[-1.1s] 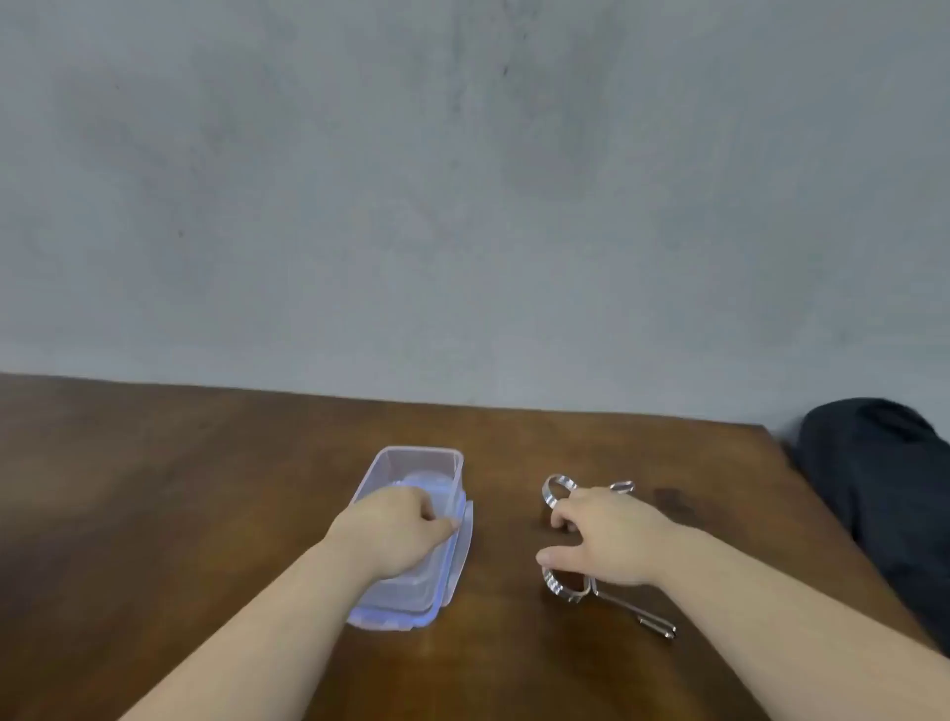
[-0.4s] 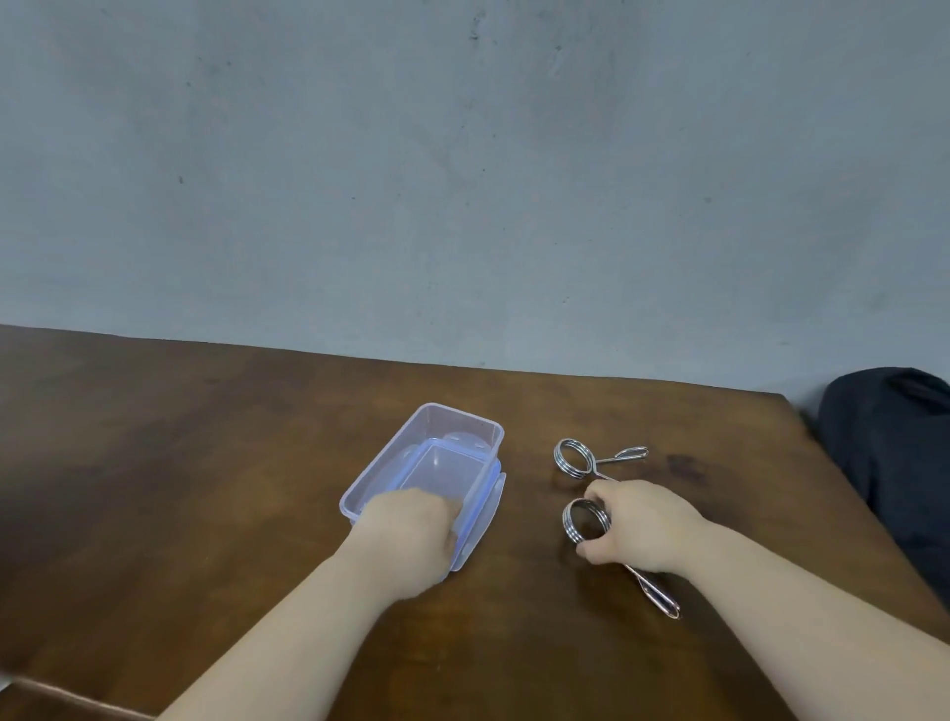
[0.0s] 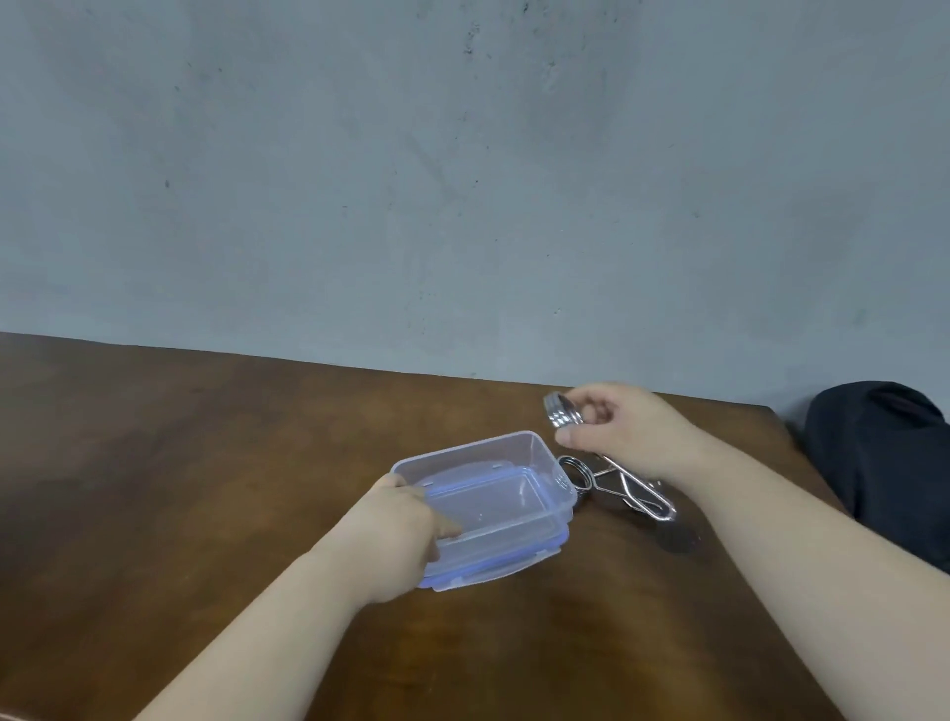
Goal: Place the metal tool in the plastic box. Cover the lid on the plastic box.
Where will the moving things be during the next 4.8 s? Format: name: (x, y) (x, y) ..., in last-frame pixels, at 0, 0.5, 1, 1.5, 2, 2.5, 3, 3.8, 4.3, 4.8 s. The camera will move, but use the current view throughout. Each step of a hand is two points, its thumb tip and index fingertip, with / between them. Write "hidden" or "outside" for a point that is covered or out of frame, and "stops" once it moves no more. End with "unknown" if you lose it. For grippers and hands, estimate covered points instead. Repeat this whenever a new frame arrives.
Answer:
clear plastic box: (484, 498) (542, 558) (547, 551) (547, 550) (562, 540) (573, 533) (573, 533) (593, 485) (603, 499) (615, 518)
clear lid with blue rim: (490, 528) (539, 590) (546, 579) (548, 579) (560, 567) (573, 561) (573, 561) (578, 561) (579, 607) (582, 512)
metal spring clamp: (600, 446) (504, 538) (581, 504) stops
metal spring clamp: (597, 479) (597, 479) (597, 479) (603, 468) (653, 440) (578, 497) (566, 520) (616, 500) stops
left hand: (415, 530)/(454, 529) (419, 579)/(458, 588) (481, 582)/(484, 515) (495, 605)/(499, 487) (517, 607)/(510, 500) (524, 597)/(514, 511) (526, 595)/(515, 510) (529, 600)/(538, 551) (487, 489)/(489, 518) (493, 414)/(498, 452)
right hand: (550, 435)/(556, 420) (480, 549)/(489, 525) (528, 501)/(516, 486) (632, 484)/(573, 465) (623, 462)/(620, 434) (547, 531)/(570, 504) (542, 547)/(558, 519) (593, 531)/(625, 542) (609, 539)/(639, 548) (692, 457)/(665, 476)

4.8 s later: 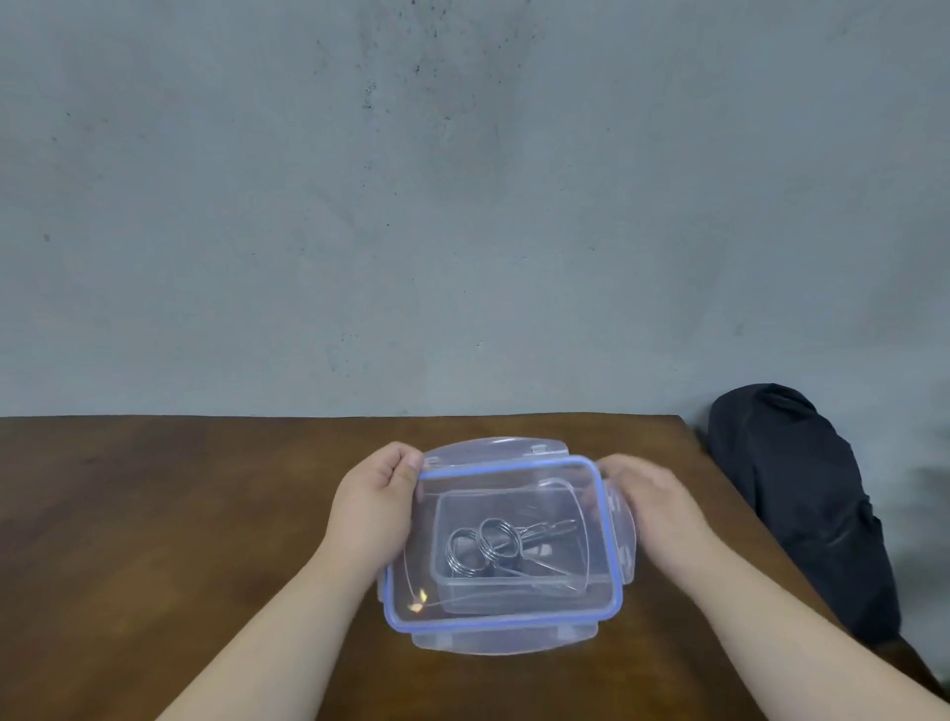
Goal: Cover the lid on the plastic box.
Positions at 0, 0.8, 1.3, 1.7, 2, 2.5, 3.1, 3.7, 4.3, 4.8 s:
clear lid with blue rim: (503, 544) (519, 527) (519, 533) (519, 538) (519, 543) (521, 546) (527, 557) stops
left hand: (409, 456)/(414, 495) (444, 485)/(452, 495) (441, 493)/(446, 507) (439, 490)/(454, 489) (434, 485)/(448, 479) (436, 491)/(454, 490) (445, 490)/(458, 485) (468, 522)/(471, 484) (485, 633)/(489, 494) (485, 624)/(506, 499)
right hand: (600, 476)/(578, 497) (573, 473)/(570, 495) (573, 485)/(563, 493) (584, 493)/(574, 496) (590, 502)/(577, 503) (595, 494)/(577, 502) (604, 505)/(586, 512) (597, 512)/(567, 500) (552, 611)/(542, 487) (566, 621)/(524, 500)

